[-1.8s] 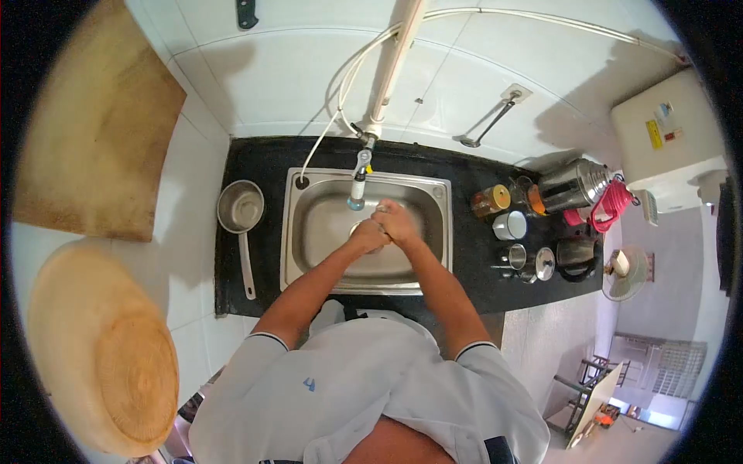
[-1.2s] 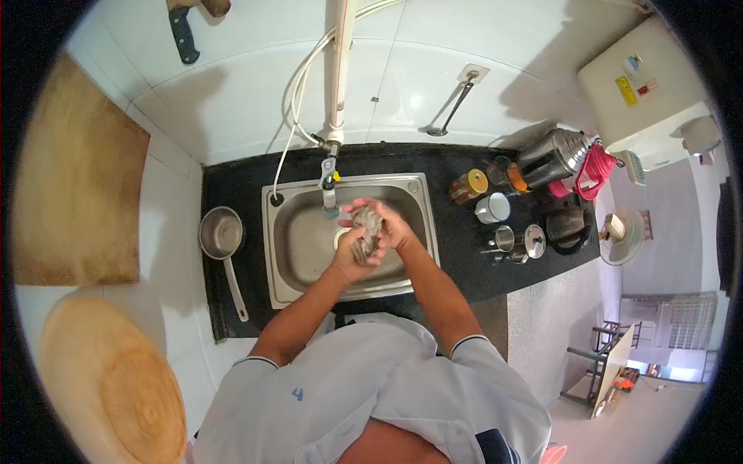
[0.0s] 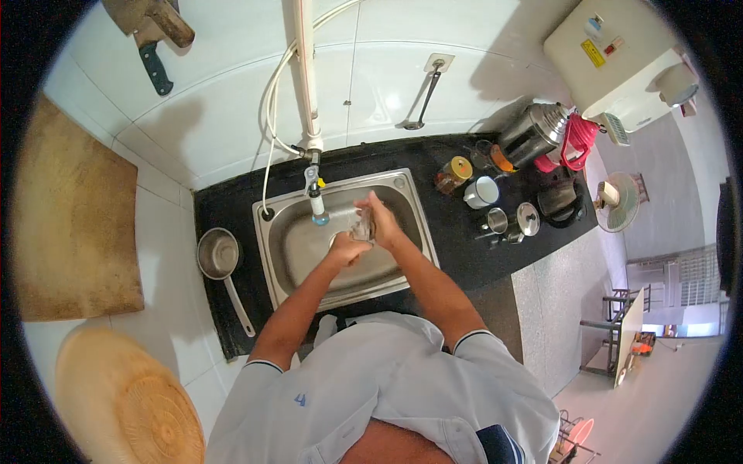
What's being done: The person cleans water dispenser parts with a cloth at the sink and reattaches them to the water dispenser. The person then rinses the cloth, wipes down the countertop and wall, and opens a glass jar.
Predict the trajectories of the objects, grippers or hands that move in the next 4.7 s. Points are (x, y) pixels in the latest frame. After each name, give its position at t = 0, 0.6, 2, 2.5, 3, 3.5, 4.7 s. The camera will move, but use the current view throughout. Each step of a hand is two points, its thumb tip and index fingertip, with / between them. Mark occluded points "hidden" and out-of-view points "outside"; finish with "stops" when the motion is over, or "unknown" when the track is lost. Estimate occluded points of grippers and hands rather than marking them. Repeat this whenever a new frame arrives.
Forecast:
gray cleaning cloth: (363, 227) (361, 232) (384, 270) (368, 317) (348, 339) (340, 312) (200, 333)
long-handled steel ladle: (218, 258) (218, 258) (218, 258) (218, 258) (219, 257) (233, 278) (249, 398)
left hand: (369, 247)/(361, 247) (376, 244)/(371, 251) (385, 264)/(379, 259) (341, 302)/(331, 303) (255, 319)/(224, 320) (266, 346)/(258, 344) (293, 448)/(288, 451)
right hand: (369, 196)/(357, 206) (356, 215)/(348, 215) (387, 258)/(377, 250) (361, 305)/(354, 307) (357, 329)/(340, 328) (351, 306)/(336, 297) (204, 339)/(193, 330)

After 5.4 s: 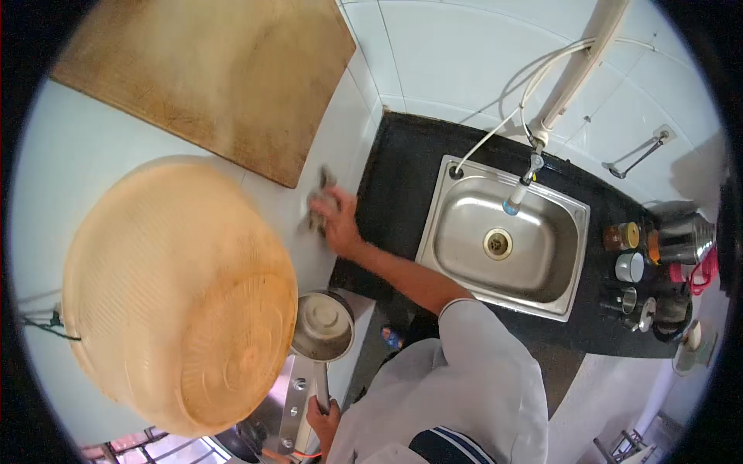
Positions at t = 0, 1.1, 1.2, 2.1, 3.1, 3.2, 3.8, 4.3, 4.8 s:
gray cleaning cloth: (317, 206) (334, 248) (324, 289) (333, 283) (354, 253) (346, 274) (367, 315) (522, 259) (333, 267)
long-handled steel ladle: (320, 329) (316, 359) (308, 369) (296, 388) (296, 385) (297, 385) (320, 379) (318, 372) (300, 387)
left hand: (333, 400)/(325, 400) (320, 423)/(311, 420) (309, 427)/(300, 426) (300, 439)/(293, 438) (307, 440)/(300, 436) (307, 439)/(301, 435) (312, 432)/(307, 427) (312, 428)/(306, 422) (306, 440)/(300, 434)
right hand: (321, 214)/(315, 198) (329, 258)/(334, 237) (317, 309)/(320, 290) (334, 287)/(338, 274) (344, 268)/(352, 250) (340, 292)/(349, 269) (369, 318)/(360, 301) (523, 260)/(536, 250) (339, 273)/(334, 262)

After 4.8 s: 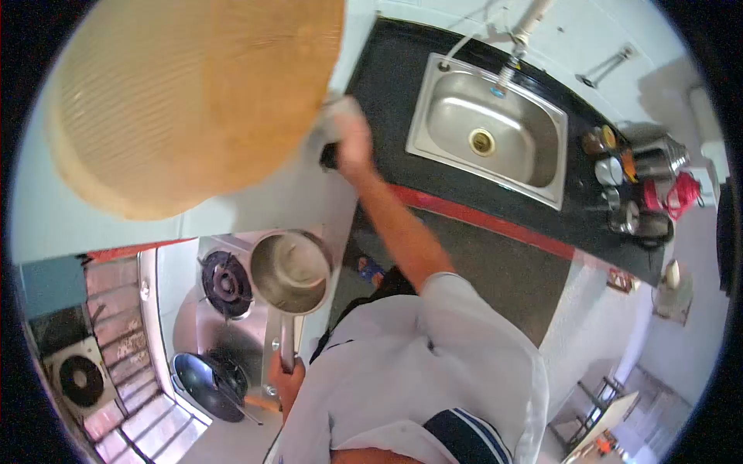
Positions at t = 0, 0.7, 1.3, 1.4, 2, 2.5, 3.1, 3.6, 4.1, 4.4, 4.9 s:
gray cleaning cloth: (336, 116) (288, 180) (264, 189) (269, 196) (249, 205) (412, 214) (485, 232) (505, 210) (501, 204) (497, 200) (489, 200)
long-handled steel ladle: (290, 275) (264, 297) (247, 302) (246, 300) (287, 303) (330, 231) (396, 79) (449, 79) (482, 98) (426, 71) (398, 51)
left hand: (299, 360)/(291, 352) (283, 371)/(277, 369) (281, 371)/(275, 369) (277, 371)/(272, 368) (286, 371)/(279, 365) (320, 316)/(311, 309) (382, 140)/(374, 138) (419, 144)/(408, 130) (416, 135)/(420, 122) (404, 139)/(396, 136) (395, 105)/(394, 110)
right hand: (342, 120)/(335, 113) (289, 188)/(303, 161) (266, 225)/(261, 193) (272, 208)/(266, 175) (256, 239)/(243, 210) (431, 204)/(419, 196) (501, 227)/(490, 215) (520, 205)/(508, 197) (514, 197)/(500, 191) (510, 189)/(494, 182) (500, 193)/(487, 184)

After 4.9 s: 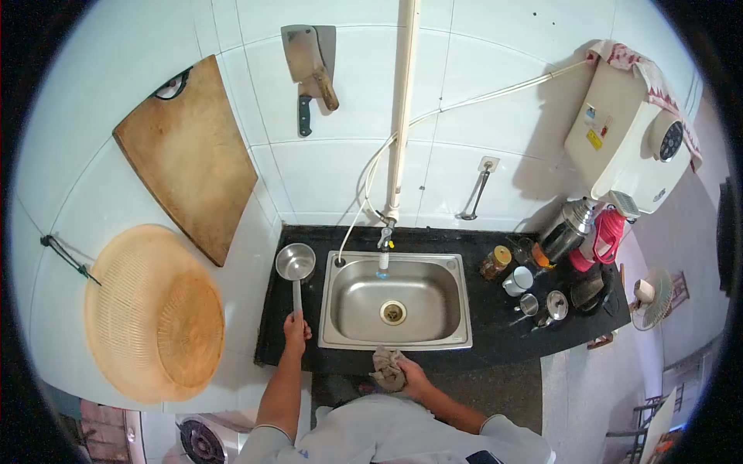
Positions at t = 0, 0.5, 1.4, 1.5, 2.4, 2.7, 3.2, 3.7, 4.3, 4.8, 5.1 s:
gray cleaning cloth: (388, 369) (367, 363) (347, 418) (347, 418) (313, 372) (229, 290) (146, 269) (142, 291) (92, 367) (129, 373) (129, 285)
beige plastic colander: (154, 313) (154, 313) (154, 313) (159, 308) (108, 302) (92, 332) (110, 391) outside outside hidden hidden
left hand: (300, 311)/(302, 314) (312, 366)/(316, 366) (158, 411)/(126, 403) (158, 406)/(126, 398) (89, 414)/(85, 390) unknown
right hand: (395, 361)/(385, 356) (377, 345)/(361, 349) (347, 398)/(335, 406) (349, 398)/(337, 406) (318, 353)/(306, 357) (228, 290)/(226, 275) (153, 302)/(138, 280) (156, 317)/(135, 303) (115, 398)/(90, 388) (152, 389)/(127, 386) (141, 310)/(123, 287)

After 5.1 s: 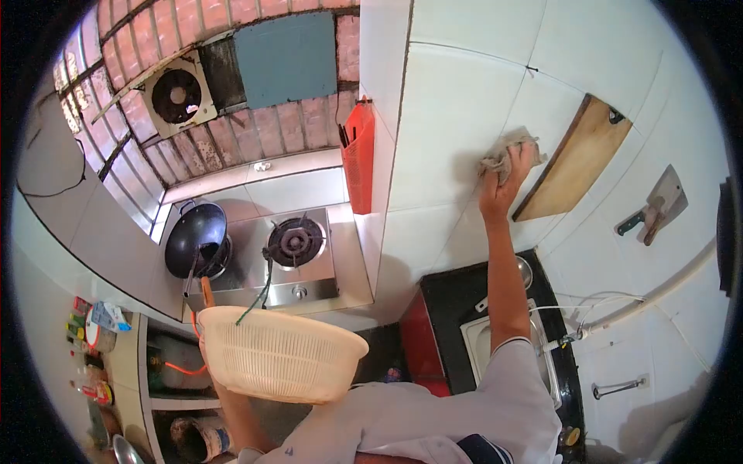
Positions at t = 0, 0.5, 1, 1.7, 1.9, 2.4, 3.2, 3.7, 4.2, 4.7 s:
gray cleaning cloth: (509, 155) (519, 158) (497, 205) (448, 277) (433, 297) (467, 283) (553, 132) (542, 111) (561, 152) (459, 373)
beige plastic colander: hidden hidden hidden (311, 331) (344, 320) (386, 325) (468, 198) (470, 180) (469, 183) (469, 177)
right hand: (489, 171)/(505, 150) (511, 167)/(529, 159) (494, 201)/(511, 199) (407, 297)/(399, 291) (430, 278)/(420, 278) (452, 258)/(438, 251) (548, 87)/(543, 88) (533, 62)/(538, 69) (575, 115)/(574, 121) (478, 371)/(476, 364)

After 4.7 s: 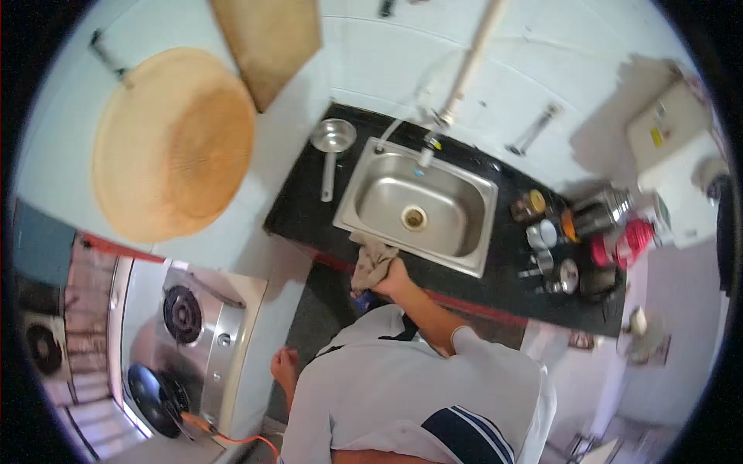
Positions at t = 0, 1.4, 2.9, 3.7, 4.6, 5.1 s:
gray cleaning cloth: (371, 262) (474, 271) (446, 301) (494, 387) (510, 344) (519, 278)
left hand: (281, 347)/(286, 347) (345, 329)/(346, 333) (456, 292)/(457, 299) (509, 373)/(503, 379) (527, 335)/(524, 342) (522, 263)/(522, 262)
right hand: (385, 242)/(374, 240) (479, 291)/(480, 283) (453, 306)/(451, 300) (500, 395)/(503, 388) (503, 373)/(501, 364) (468, 388)/(470, 385)

